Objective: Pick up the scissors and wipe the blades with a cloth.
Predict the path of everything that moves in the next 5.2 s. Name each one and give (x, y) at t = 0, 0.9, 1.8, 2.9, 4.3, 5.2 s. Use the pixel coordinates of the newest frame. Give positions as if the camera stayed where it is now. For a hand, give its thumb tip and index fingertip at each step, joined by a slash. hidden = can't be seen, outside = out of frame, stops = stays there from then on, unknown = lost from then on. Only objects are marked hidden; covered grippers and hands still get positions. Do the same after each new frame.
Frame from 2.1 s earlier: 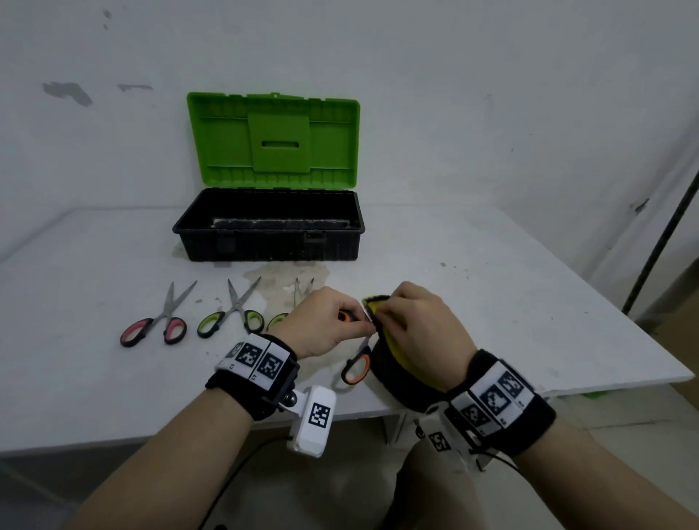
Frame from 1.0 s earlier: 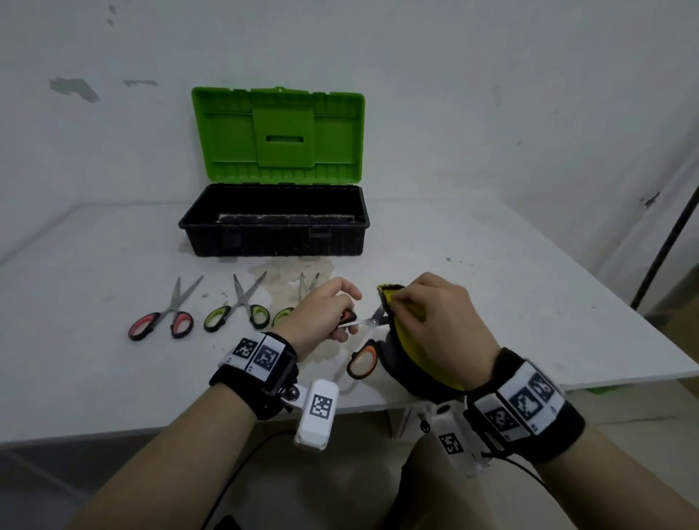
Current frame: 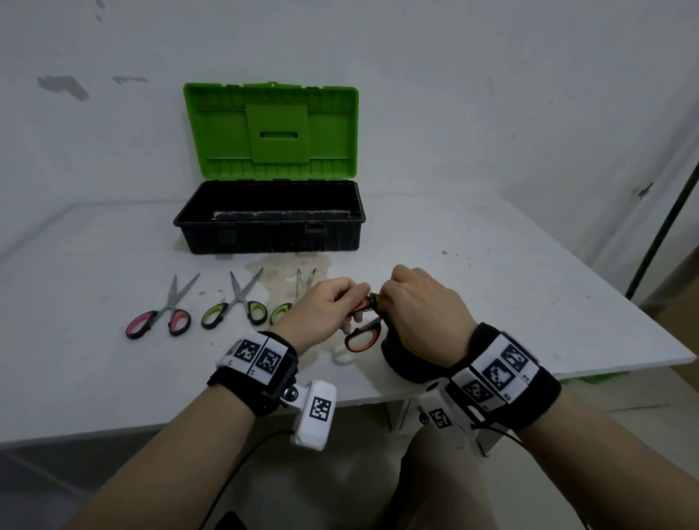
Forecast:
orange-handled scissors: (368, 319) (359, 301) (358, 293) (357, 284) (362, 289) (361, 290)
yellow and black cloth: (402, 355) (389, 339) (382, 332) (403, 334) (389, 334) (390, 335)
left hand: (366, 284)/(363, 306) (349, 269)/(348, 293) (341, 256)/(345, 277) (324, 254)/(336, 273) (332, 258)/(343, 277) (332, 256)/(344, 276)
right hand: (383, 302)/(392, 305) (379, 287)/(381, 293) (380, 281)/(375, 286) (389, 278)/(385, 281) (385, 281)/(380, 283) (383, 282)/(379, 283)

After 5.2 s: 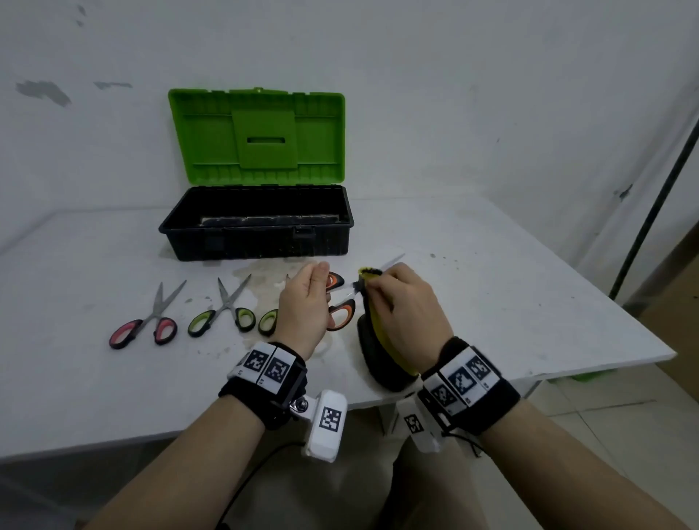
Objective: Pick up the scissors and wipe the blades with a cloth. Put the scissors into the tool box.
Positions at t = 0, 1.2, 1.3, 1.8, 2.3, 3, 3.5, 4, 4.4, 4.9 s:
orange-handled scissors: (349, 295) (370, 255) (369, 254) (347, 251) (341, 242) (317, 199) hidden hidden hidden hidden
yellow and black cloth: (379, 339) (448, 288) (448, 288) (448, 288) (448, 288) (448, 288) (448, 288) (448, 288) (437, 294) (425, 301)
green-handled scissors: (271, 318) (271, 318) (271, 318) (271, 318) (271, 318) (271, 318) (271, 318) (271, 318) (271, 318) (290, 311)
left hand: (320, 261)/(332, 281) (337, 262)/(355, 269) (340, 269)/(353, 276) (335, 275)/(340, 281) (332, 259)/(338, 265) (174, 198)/(173, 202) (178, 222)/(186, 229) (172, 216)/(180, 225) (266, 265)/(266, 266) (281, 321)/(266, 325)
right hand: (370, 287)/(367, 287) (383, 272)/(378, 278) (385, 270)/(380, 275) (359, 263)/(372, 268) (334, 262)/(356, 283) (311, 209)/(332, 219) (312, 226)/(327, 217) (319, 214)/(328, 216) (364, 254)/(370, 261) (423, 297)/(453, 280)

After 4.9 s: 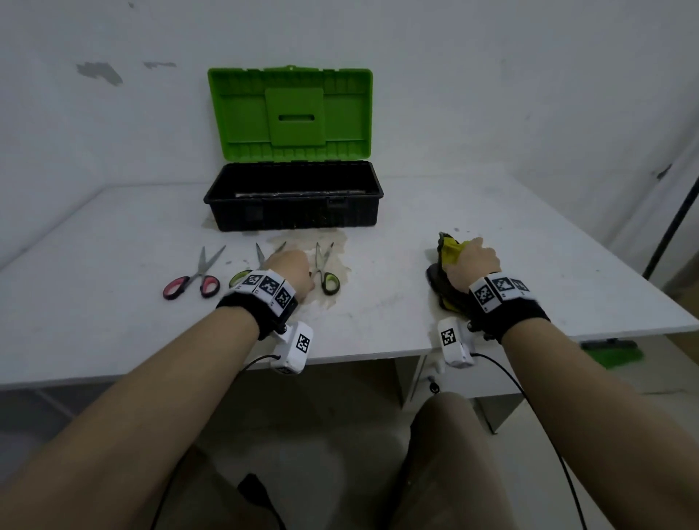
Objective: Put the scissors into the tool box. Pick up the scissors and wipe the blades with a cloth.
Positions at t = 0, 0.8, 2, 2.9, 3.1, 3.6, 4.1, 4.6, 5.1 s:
yellow and black cloth: (448, 271) (413, 273) (406, 298) (394, 304) (393, 306) (402, 305) (415, 305) (437, 287) (424, 283)
green-handled scissors: (321, 271) (323, 264) (357, 283) (363, 291) (363, 290) (373, 287) (373, 287) (371, 288) (369, 279)
left hand: (312, 282)/(299, 285) (326, 272)/(324, 269) (362, 288)/(355, 291) (371, 291)/(358, 298) (370, 291)/(360, 297) (377, 287)/(364, 294) (379, 288)/(366, 295) (375, 291)/(364, 298) (375, 283)/(363, 288)
right hand: (446, 263)/(476, 249) (414, 234)/(420, 223) (398, 263)/(397, 259) (379, 280)/(373, 266) (379, 282)/(373, 269) (385, 279)/(383, 266) (394, 269)/(394, 260) (425, 249)/(426, 248) (411, 243)/(416, 244)

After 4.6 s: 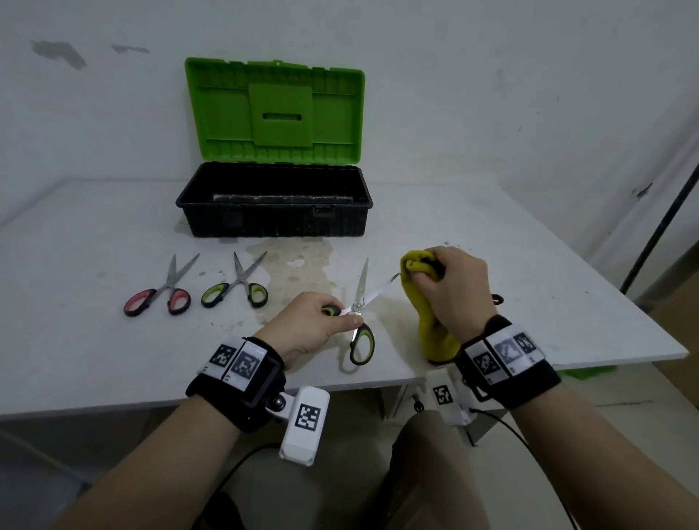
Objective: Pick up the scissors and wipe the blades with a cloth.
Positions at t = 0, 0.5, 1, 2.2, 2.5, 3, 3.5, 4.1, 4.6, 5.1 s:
yellow and black cloth: (428, 308) (415, 305) (408, 309) (392, 326) (381, 319) (389, 322) (389, 315) (385, 328) (417, 308) (422, 305)
green-handled scissors: (358, 310) (356, 301) (354, 298) (335, 290) (338, 289) (348, 290) (348, 289) (350, 294) (356, 291) (355, 288)
left hand: (363, 314)/(350, 321) (363, 305)/(350, 310) (360, 301)/(349, 305) (304, 257)/(315, 268) (304, 255)/(317, 268) (315, 258)/(329, 271) (318, 257)/(333, 263) (320, 260)/(335, 269) stops
right hand: (418, 270)/(418, 269) (403, 264)/(408, 265) (401, 265)/(405, 265) (372, 285)/(374, 273) (359, 289)/(361, 280) (376, 274)/(377, 269) (388, 267)/(381, 266) (368, 285)/(371, 275) (414, 256)/(409, 257) (418, 250)/(411, 255)

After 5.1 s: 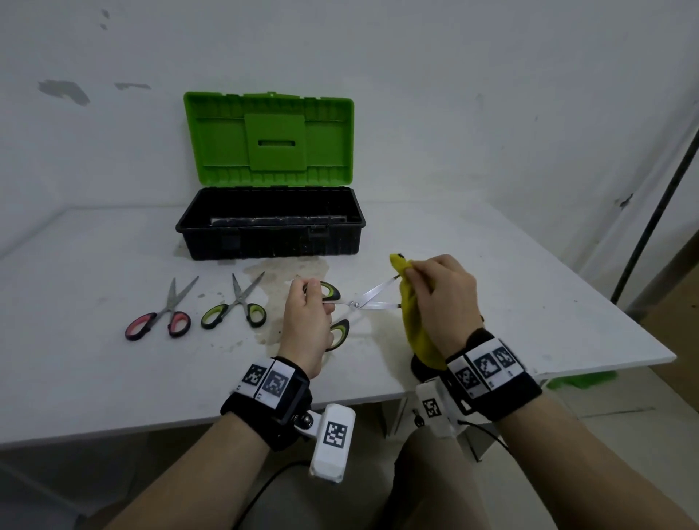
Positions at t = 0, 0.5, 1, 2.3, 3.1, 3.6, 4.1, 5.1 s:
yellow and black cloth: (415, 319) (407, 322) (396, 327) (396, 323) (368, 350) (365, 351) (410, 332) (405, 336)
green-handled scissors: (351, 305) (350, 306) (350, 307) (349, 311) (335, 314) (334, 309) (335, 287) (332, 315)
left hand: (311, 278)/(325, 288) (311, 277)/(324, 289) (312, 277)/(325, 288) (313, 278)/(325, 293) (311, 280)/(326, 293) (307, 276)/(321, 289) (315, 268)/(323, 285) (323, 320)/(339, 293)
right hand: (409, 266)/(403, 271) (400, 273)/(397, 278) (388, 280)/(386, 283) (383, 277)/(383, 285) (347, 310)/(348, 311) (346, 298)/(348, 301) (398, 276)/(400, 276) (393, 281)/(395, 280)

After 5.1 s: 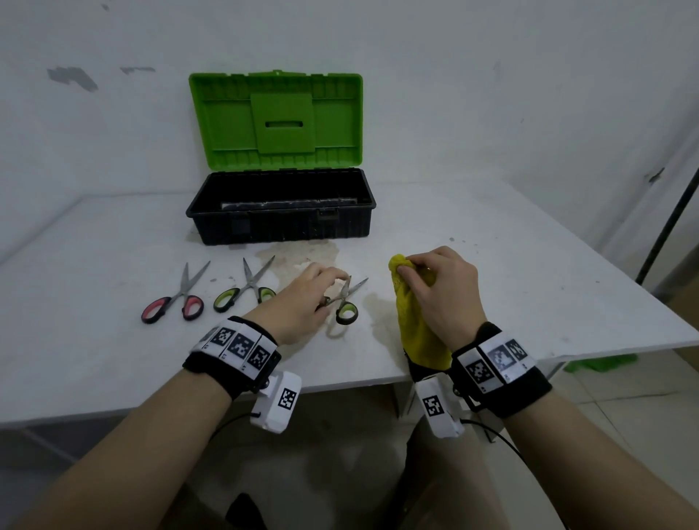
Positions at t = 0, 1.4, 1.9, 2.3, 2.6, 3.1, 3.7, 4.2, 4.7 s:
yellow and black cloth: (416, 319) (403, 314) (400, 332) (397, 332) (398, 333) (398, 338) (428, 312) (404, 331) (406, 341)
green-handled scissors: (342, 298) (342, 294) (360, 301) (361, 301) (361, 301) (367, 297) (362, 299) (369, 299) (369, 297)
left hand: (333, 304)/(349, 276) (351, 298)/(333, 310) (362, 296)/(351, 315) (365, 295)/(356, 313) (364, 296)/(356, 314) (369, 290)/(360, 311) (364, 296)/(355, 315) (372, 298)/(360, 316) (372, 293)/(363, 312)
right hand: (403, 263)/(406, 261) (418, 247)/(412, 246) (378, 292)/(383, 271) (377, 291)/(376, 277) (380, 285)/(384, 278) (374, 293)/(379, 279) (419, 259)/(415, 253) (385, 283)/(382, 281) (379, 291)/(375, 287)

